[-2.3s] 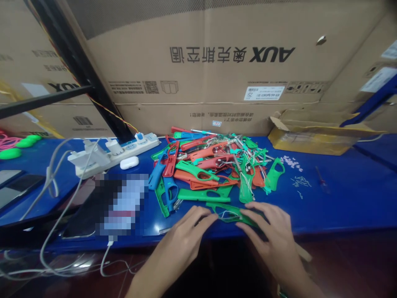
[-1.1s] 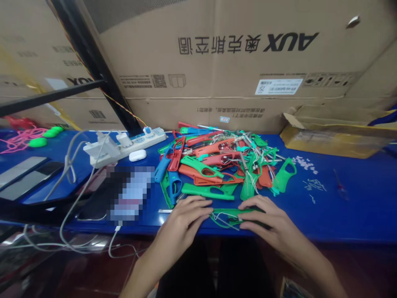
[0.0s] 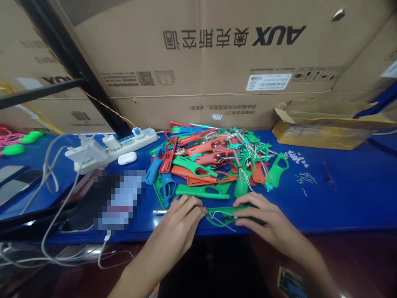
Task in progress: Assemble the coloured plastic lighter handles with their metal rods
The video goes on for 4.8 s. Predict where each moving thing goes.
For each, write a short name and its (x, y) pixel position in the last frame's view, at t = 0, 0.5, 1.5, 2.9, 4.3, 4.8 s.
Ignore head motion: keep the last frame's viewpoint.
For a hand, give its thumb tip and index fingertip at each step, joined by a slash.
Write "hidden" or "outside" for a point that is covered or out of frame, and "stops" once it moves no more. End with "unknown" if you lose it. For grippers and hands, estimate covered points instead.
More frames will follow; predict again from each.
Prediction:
green lighter handle with metal rod: (220, 215) (220, 214) (220, 214) (213, 210) (219, 211) (221, 211)
left hand: (201, 214)/(208, 217) (198, 217)/(207, 215) (199, 213)/(210, 211) (200, 212)/(211, 204) (196, 214)/(218, 205) (198, 214)/(218, 205)
right hand: (238, 223)/(234, 223) (237, 220)/(232, 220) (235, 221)/(230, 210) (213, 205)/(214, 207) (225, 206)/(219, 206) (229, 206)/(231, 210)

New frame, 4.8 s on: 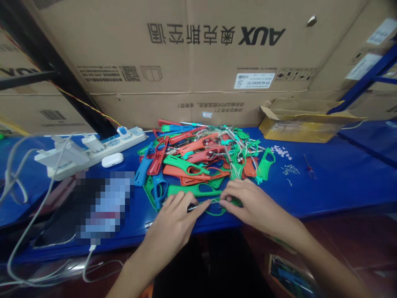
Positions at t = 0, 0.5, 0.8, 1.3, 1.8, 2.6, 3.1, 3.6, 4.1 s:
right hand: (222, 200)/(225, 204) (219, 194)/(222, 198) (220, 196)/(221, 200) (218, 197)/(219, 202) (220, 206)/(217, 205) (217, 214)/(214, 206) (216, 212)/(215, 206) (223, 199)/(224, 205) (219, 190)/(217, 195)

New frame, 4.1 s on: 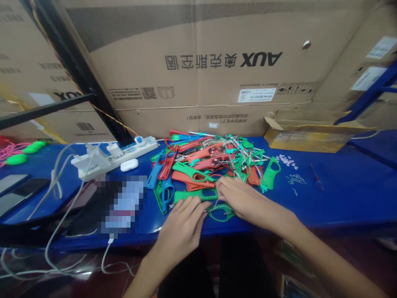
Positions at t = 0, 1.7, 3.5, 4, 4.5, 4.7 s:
small teal plastic trigger: (263, 189) (263, 189) (263, 200) (266, 202) (279, 218) (239, 257)
right hand: (224, 196)/(221, 201) (229, 217)/(224, 208) (259, 202)/(260, 193) (265, 201)/(266, 195) (280, 215)/(276, 205) (242, 242)/(237, 245)

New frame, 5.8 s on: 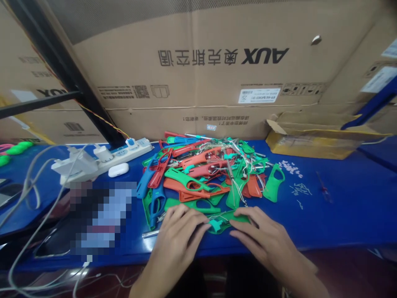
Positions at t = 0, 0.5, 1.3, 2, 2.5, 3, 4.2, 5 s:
left hand: (207, 226)/(210, 227) (207, 223)/(209, 228) (214, 224)/(209, 224) (217, 222)/(211, 220) (221, 220)/(211, 220) (218, 221)/(215, 221) (210, 220)/(212, 215) (204, 233)/(201, 217)
right hand: (236, 233)/(230, 227) (237, 229)/(230, 228) (241, 227)/(231, 228) (240, 226)/(231, 227) (241, 227)/(233, 228) (242, 225)/(234, 227) (227, 216)/(230, 219) (231, 214)/(227, 206)

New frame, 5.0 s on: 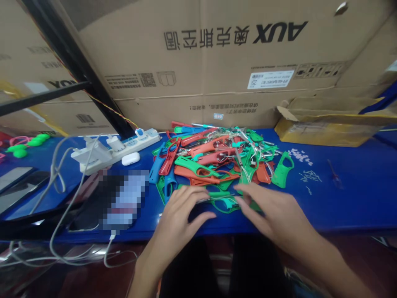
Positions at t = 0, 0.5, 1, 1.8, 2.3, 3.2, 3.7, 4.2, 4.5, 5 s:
green lighter handle with metal rod: (223, 202) (225, 204) (228, 211) (228, 207) (230, 207) (226, 198) stops
small teal plastic trigger: (229, 202) (229, 204) (233, 210) (231, 207) (233, 207) (226, 199) stops
clear plastic lighter gas tank: hidden hidden hidden hidden hidden hidden (218, 135) (223, 129) (227, 129) (227, 136)
tiny pink plastic ring: hidden hidden hidden hidden hidden hidden hidden (288, 138) (255, 116) (239, 136)
left hand: (214, 212)/(211, 198) (206, 205)/(210, 204) (209, 212)/(213, 214) (209, 210)/(214, 209) (212, 213)/(214, 197) (221, 146)/(217, 149) (218, 135)/(217, 137) (219, 134)/(219, 134) (224, 137)/(230, 126) (227, 141)/(229, 133)
right hand: (240, 195)/(235, 188) (245, 210)/(237, 201) (245, 214)/(237, 203) (243, 213)/(240, 200) (245, 212)/(245, 197) unknown

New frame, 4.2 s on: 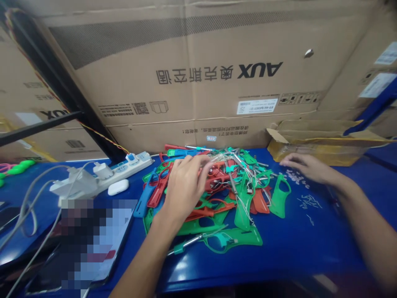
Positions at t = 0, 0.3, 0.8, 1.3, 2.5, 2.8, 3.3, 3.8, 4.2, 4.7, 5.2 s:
green lighter handle with metal rod: (221, 239) (221, 239) (221, 239) (221, 239) (221, 239) (221, 239) (221, 239) (221, 239) (221, 239) (229, 241) (228, 250)
clear plastic lighter gas tank: (215, 160) (218, 160) (219, 168) (225, 168) (225, 171) (227, 173) (225, 170) (224, 161) (241, 221) (247, 249) (239, 255)
tiny pink plastic ring: (282, 163) (246, 145) (231, 168) (232, 168) (232, 171) (234, 173) (231, 171) hidden hidden hidden hidden
left hand: (211, 165)/(211, 164) (216, 169)/(222, 157) (219, 173)/(221, 164) (219, 173)/(231, 165) (214, 176)/(235, 166) (212, 176)/(235, 166) (212, 174)/(230, 164) (218, 170)/(221, 164) (226, 228)/(235, 220) (222, 228)/(226, 230) (215, 237)/(221, 241)
right hand: (276, 155)/(285, 161) (245, 145)/(246, 146) (232, 167)/(230, 168) (232, 165)/(231, 173) (232, 169)/(235, 180) (233, 172)/(236, 182) (230, 168)/(232, 178) (237, 165)/(226, 154) (249, 225)/(237, 220) (253, 256)/(244, 252) (243, 266)/(236, 258)

